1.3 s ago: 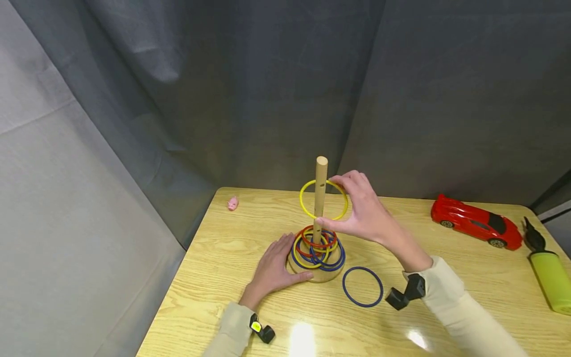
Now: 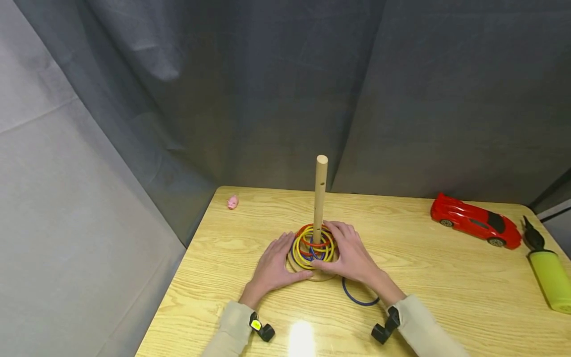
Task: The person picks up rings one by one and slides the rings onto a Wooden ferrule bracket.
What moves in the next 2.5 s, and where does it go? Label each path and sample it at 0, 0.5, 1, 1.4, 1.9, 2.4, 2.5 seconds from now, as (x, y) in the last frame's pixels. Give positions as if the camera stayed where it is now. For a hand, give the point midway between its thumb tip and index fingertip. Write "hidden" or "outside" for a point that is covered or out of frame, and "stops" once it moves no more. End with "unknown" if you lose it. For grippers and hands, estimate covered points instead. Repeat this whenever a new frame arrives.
blue plastic ring: (361, 286) (361, 286) (362, 286) (373, 276) (386, 241) (373, 191) (368, 185)
right hand: (325, 241) (357, 267) (365, 281) (374, 273) (389, 238) (378, 191) (373, 184)

